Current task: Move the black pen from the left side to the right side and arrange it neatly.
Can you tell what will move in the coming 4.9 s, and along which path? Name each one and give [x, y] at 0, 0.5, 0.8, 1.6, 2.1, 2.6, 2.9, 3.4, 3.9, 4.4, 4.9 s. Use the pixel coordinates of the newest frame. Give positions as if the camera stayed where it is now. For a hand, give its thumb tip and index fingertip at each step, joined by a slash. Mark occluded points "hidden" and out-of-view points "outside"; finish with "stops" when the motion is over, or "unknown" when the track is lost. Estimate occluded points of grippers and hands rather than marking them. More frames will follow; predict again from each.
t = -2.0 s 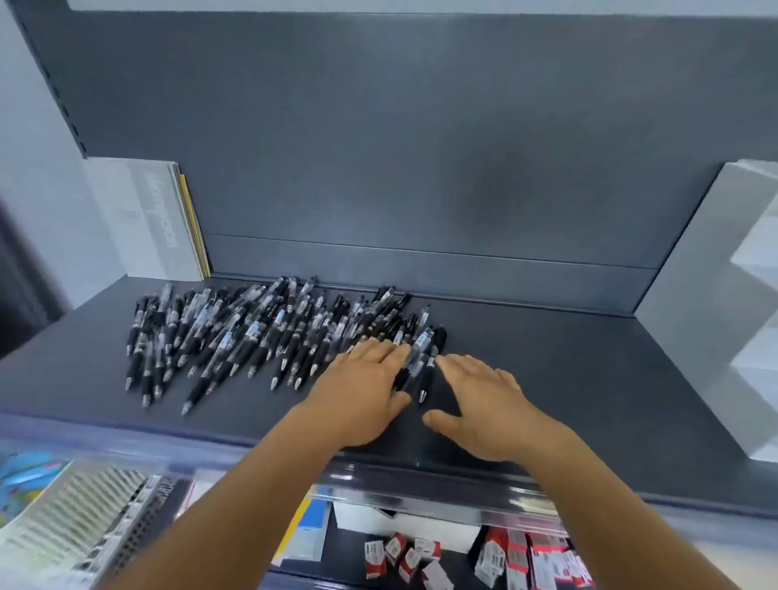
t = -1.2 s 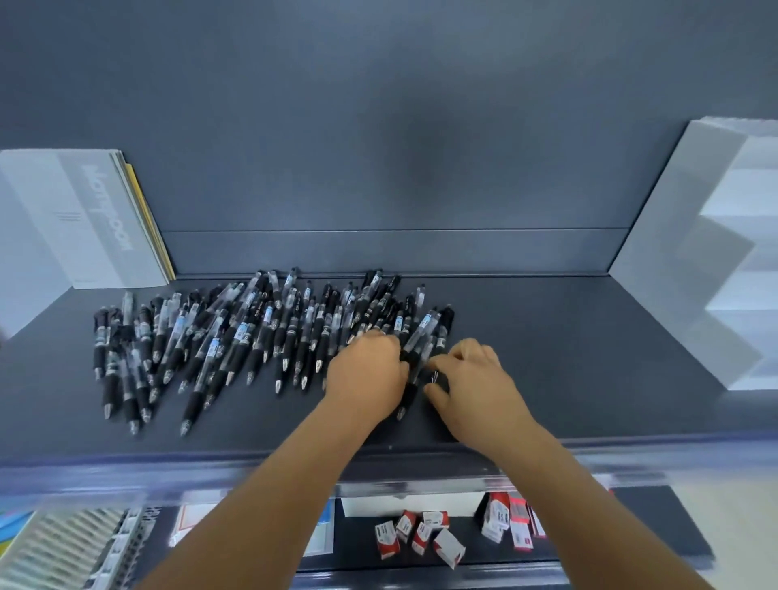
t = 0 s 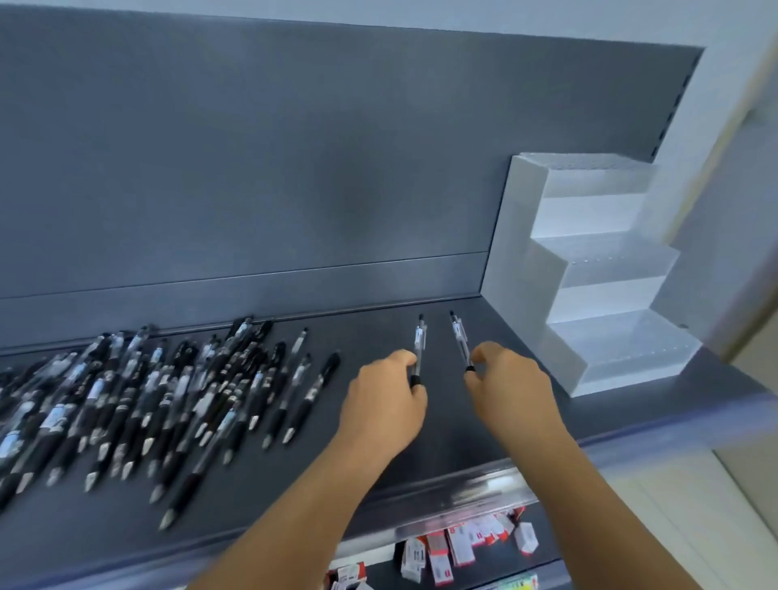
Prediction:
clear pen with black grip: [418, 349] [482, 353] [486, 361] [481, 373] stops
clear pen with black grip: [462, 342] [502, 354] [501, 354] [500, 371] stops
clear pen with black grip: [280, 375] [280, 375] [280, 375] [280, 375] [289, 363] [290, 364] [292, 356] [351, 344] [465, 356] [481, 360] [459, 375]
clear pen with black grip: [287, 400] [287, 400] [287, 400] [287, 400] [307, 374] [303, 392] [300, 394] [391, 343] [515, 351] [504, 359] [509, 370]
black pen with silver bands: [311, 397] [311, 397] [311, 397] [311, 397] [322, 371] [346, 386] [360, 395] [372, 414] stops
left hand: [419, 377]/[416, 352] [494, 386]/[490, 385] [497, 378]/[476, 371] [254, 402]/[259, 378] [269, 408]/[280, 399] [263, 404]/[266, 401] [272, 388]/[268, 387] [344, 369]/[342, 361] [464, 380]/[468, 380] [487, 375]/[475, 394] [351, 385]/[327, 340]
right hand: [476, 363]/[477, 356] [517, 375]/[517, 375] [508, 373]/[507, 362] [293, 419]/[265, 384] [268, 426]/[273, 406] [291, 430]/[307, 408] [310, 422]/[317, 412] [401, 366]/[406, 359] [538, 371]/[533, 369] [524, 384]/[520, 386] [385, 391]/[380, 352]

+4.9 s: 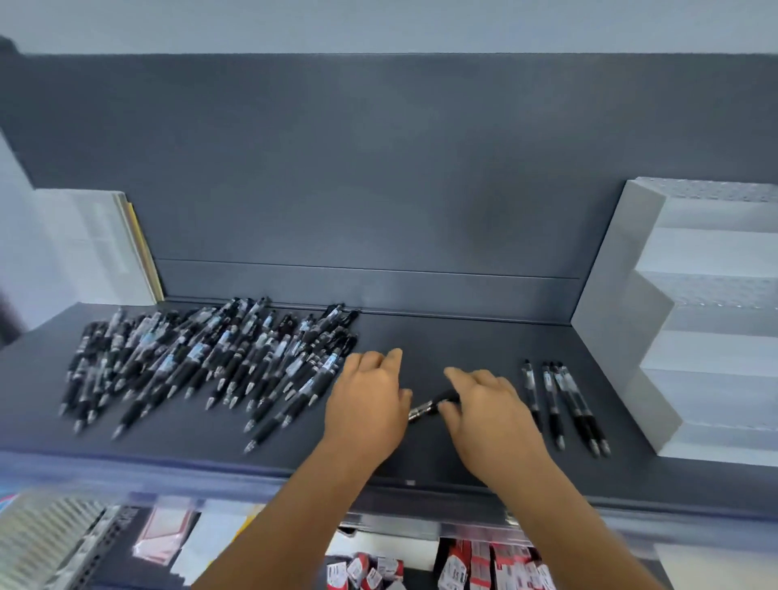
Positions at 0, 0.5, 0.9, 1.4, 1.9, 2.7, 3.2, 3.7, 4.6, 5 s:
black pen with silver bands: [429, 408] [420, 385] [362, 381] [404, 378] [408, 369] [410, 391] stops
black pen with silver bands: [332, 370] [326, 358] [341, 355] [385, 375] [388, 383] stops
clear pen with black grip: hidden hidden hidden [283, 413] [283, 413] [301, 386] [430, 352] [520, 391] [528, 414] [528, 414]
clear pen with black grip: hidden hidden hidden [316, 369] [329, 361] [322, 368] [455, 347] [575, 387] hidden hidden
left hand: [410, 378]/[397, 334] [320, 388]/[313, 374] [312, 382]/[313, 377] [379, 395]/[361, 398] [352, 396]/[352, 389] [281, 400]/[274, 404] [420, 374]/[413, 386] [519, 410]/[509, 415] [403, 383]/[398, 356] [293, 390]/[294, 356]
right hand: [440, 391]/[443, 355] [348, 401]/[371, 404] [373, 408]/[384, 396] [402, 399]/[408, 392] [389, 396]/[391, 386] [326, 396]/[331, 378] [461, 374]/[463, 357] [580, 422]/[574, 404] [411, 391]/[424, 349] [301, 399]/[321, 360]

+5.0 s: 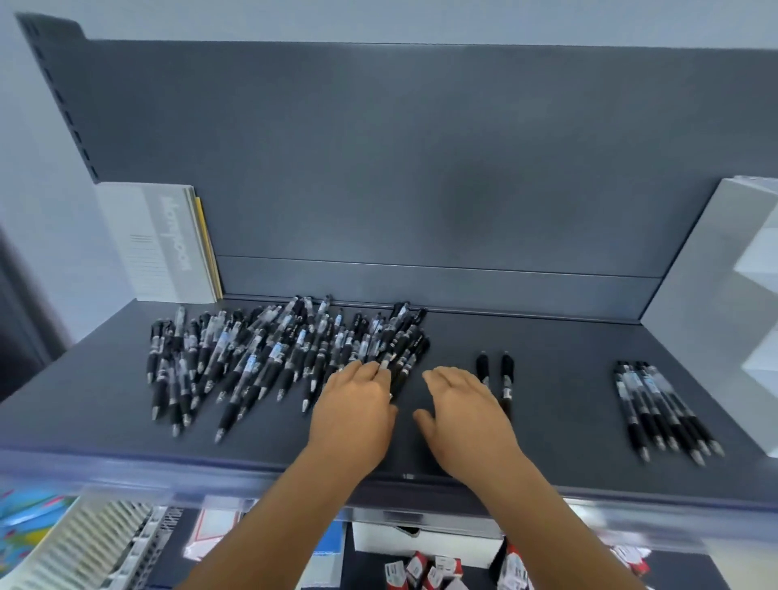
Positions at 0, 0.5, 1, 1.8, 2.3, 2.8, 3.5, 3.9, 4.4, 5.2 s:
black pen with silver bands: [507, 384] [507, 384] [505, 367] [505, 365] [514, 365] [509, 392] stops
black pen with silver bands: [483, 370] [483, 370] [486, 379] [494, 375] [501, 362] [490, 390] stops
black pen with silver bands: [411, 362] [430, 355] [455, 380] [483, 374] [479, 384] [474, 395] stops
black pen with silver bands: [405, 353] [405, 353] [449, 368] [475, 367] [451, 371] stops
clear pen with black grip: hidden hidden hidden hidden hidden hidden [365, 348] [366, 345] [530, 354] [630, 400]
clear pen with black grip: hidden hidden hidden hidden hidden [381, 372] [395, 373] [397, 382] [561, 365] [675, 399]
left hand: [400, 392]/[393, 357] [389, 395]/[395, 354] [426, 393]/[426, 380] [471, 390]/[457, 400] [410, 379]/[398, 356] [339, 386]/[334, 372] [349, 386]/[350, 376] [357, 385]/[355, 389] [528, 380]/[521, 379] [638, 416]/[621, 430]
right hand: [411, 402]/[421, 361] [403, 399]/[396, 362] [474, 402]/[488, 375] [476, 412]/[490, 407] [457, 386]/[452, 353] [372, 407]/[362, 383] [371, 413]/[385, 394] [403, 414]/[411, 396] [572, 392]/[572, 375] [679, 427]/[676, 421]

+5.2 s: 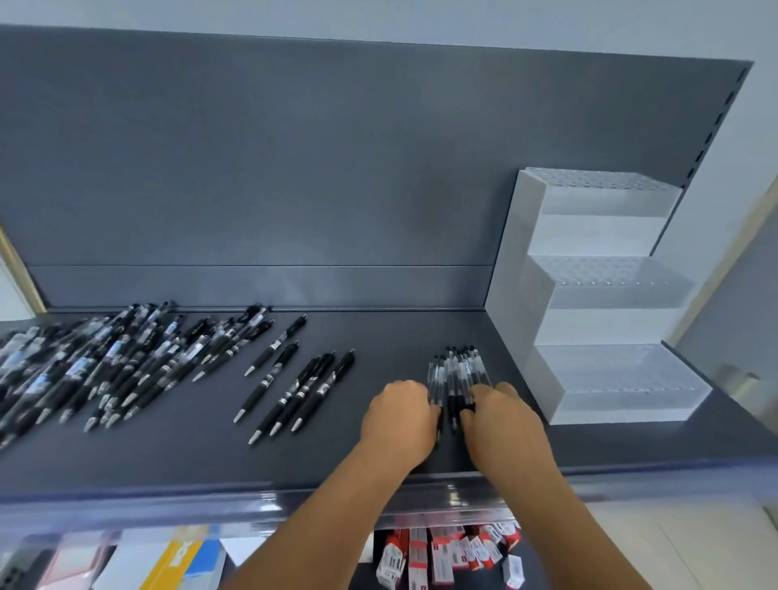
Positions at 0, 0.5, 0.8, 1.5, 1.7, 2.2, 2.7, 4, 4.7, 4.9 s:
clear pen with black grip: hidden hidden hidden hidden [129, 352] [135, 346] [128, 351] [424, 381] [423, 393] [423, 397]
clear pen with black grip: hidden hidden hidden [162, 355] [178, 354] [198, 356] [185, 362] [493, 381] [495, 400] [495, 400]
left hand: [433, 399]/[421, 414] [299, 397]/[299, 354] [171, 412]/[177, 356] [128, 396]/[147, 365] [141, 390]/[143, 377] [130, 380]/[138, 366] [110, 382]/[101, 393] [411, 406]/[410, 420] [354, 387]/[354, 369] [271, 374]/[271, 362]
right hand: [466, 406]/[469, 400] [297, 403]/[318, 351] [171, 422]/[204, 365] [139, 410]/[149, 372] [157, 403]/[166, 383] [188, 404]/[195, 384] [185, 390]/[190, 374] [515, 420]/[503, 414] [398, 391]/[406, 358] [324, 395]/[338, 362]

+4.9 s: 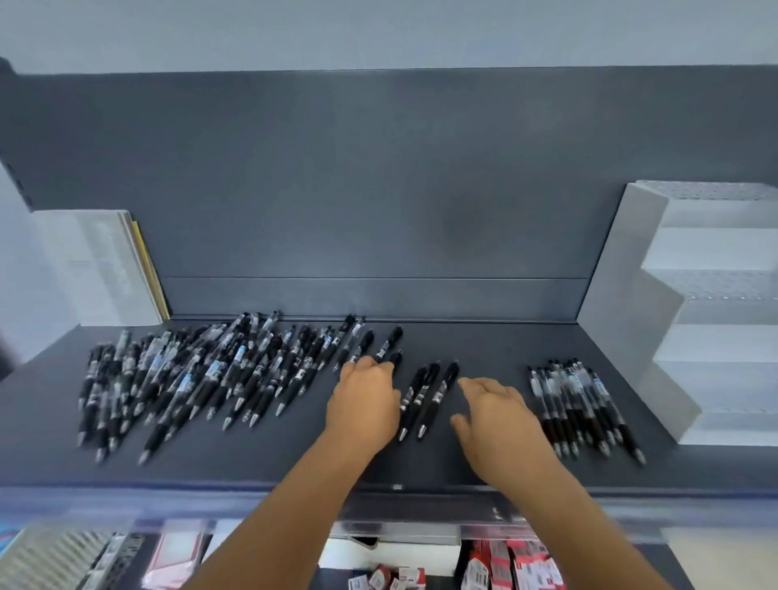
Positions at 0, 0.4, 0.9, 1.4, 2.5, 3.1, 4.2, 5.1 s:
black pen with silver bands: [438, 399] [444, 375] [443, 371] [432, 368] [433, 390] [433, 390] hidden hidden
black pen with silver bands: [419, 399] [425, 378] [430, 373] [424, 373] hidden hidden hidden hidden
black pen with silver bands: [411, 392] [403, 406] [408, 402] [412, 392] hidden hidden hidden hidden
black pen with silver bands: [394, 361] [394, 361] [391, 380] [400, 386] hidden hidden hidden hidden
black pen with silver bands: [388, 346] [383, 348] [391, 369] [399, 379] hidden hidden hidden hidden
black pen with silver bands: [361, 347] [361, 345] [366, 362] [388, 375] hidden hidden hidden hidden
black pen with silver bands: hidden hidden hidden [323, 336] [323, 336] [322, 343] [442, 374] [455, 402]
black pen with silver bands: hidden hidden hidden hidden [287, 351] [275, 355] [363, 377] [359, 398]
clear pen with black grip: hidden hidden hidden hidden [319, 361] [319, 361] [319, 361] [320, 342]
clear pen with black grip: hidden hidden [342, 336] [342, 336] [342, 336] [339, 333] [355, 346] [339, 337]
left hand: [394, 381]/[389, 370] [367, 369]/[356, 366] [362, 390]/[350, 385] [386, 403]/[375, 412] [274, 380]/[271, 385] [274, 379]/[264, 392] [362, 388]/[356, 396] [300, 371]/[303, 371]
right hand: [452, 403]/[458, 371] [397, 406]/[415, 394] [401, 405]/[418, 392] [408, 406]/[419, 404] [327, 390]/[318, 356] [346, 377]/[352, 359] [438, 399]/[443, 393] [361, 360]/[361, 342]

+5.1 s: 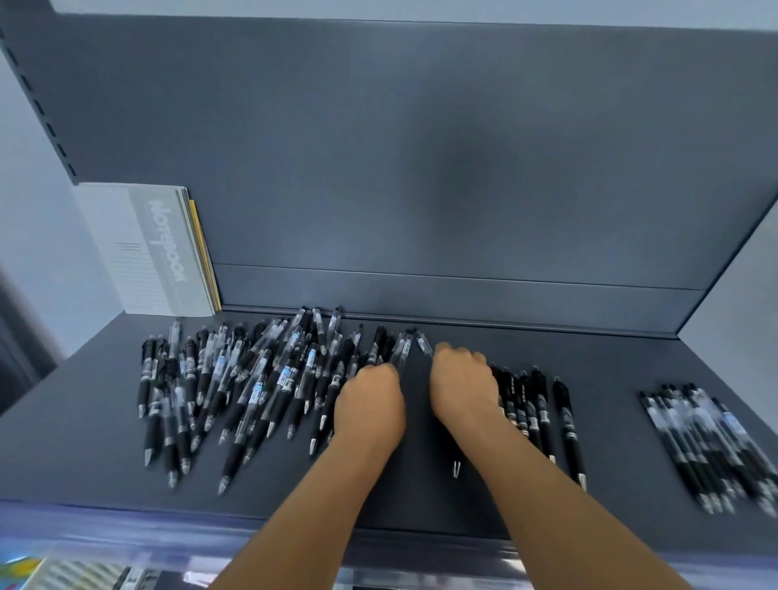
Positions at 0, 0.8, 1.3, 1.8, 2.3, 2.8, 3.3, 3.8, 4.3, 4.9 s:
clear pen with black grip: [402, 350] [555, 370] [675, 415] [672, 415] [668, 432] [664, 450] stops
clear pen with black grip: [424, 346] [590, 375] [768, 433] [768, 432] hidden hidden hidden hidden hidden hidden
clear pen with black grip: hidden [392, 362] [392, 362] [392, 362] [392, 362] [392, 362] [392, 362] [407, 357] [420, 353] [423, 358]
black pen with silver bands: hidden hidden hidden hidden hidden hidden hidden [372, 369] [372, 369] [389, 363]
left hand: [387, 386]/[389, 385] [551, 416]/[558, 398] [721, 465]/[718, 451] [742, 462]/[714, 471] [607, 444]/[587, 386] [411, 442]/[398, 374] [360, 409]/[362, 357] [332, 396]/[350, 347] [371, 389]/[365, 353] [332, 374]/[332, 366]
right hand: [453, 375]/[449, 352] [617, 403]/[612, 399] outside [770, 461]/[760, 456] [620, 443]/[626, 374] [423, 444]/[437, 374] [386, 430]/[378, 375] [402, 411]/[383, 369] [402, 402]/[397, 376] [351, 394]/[365, 383]

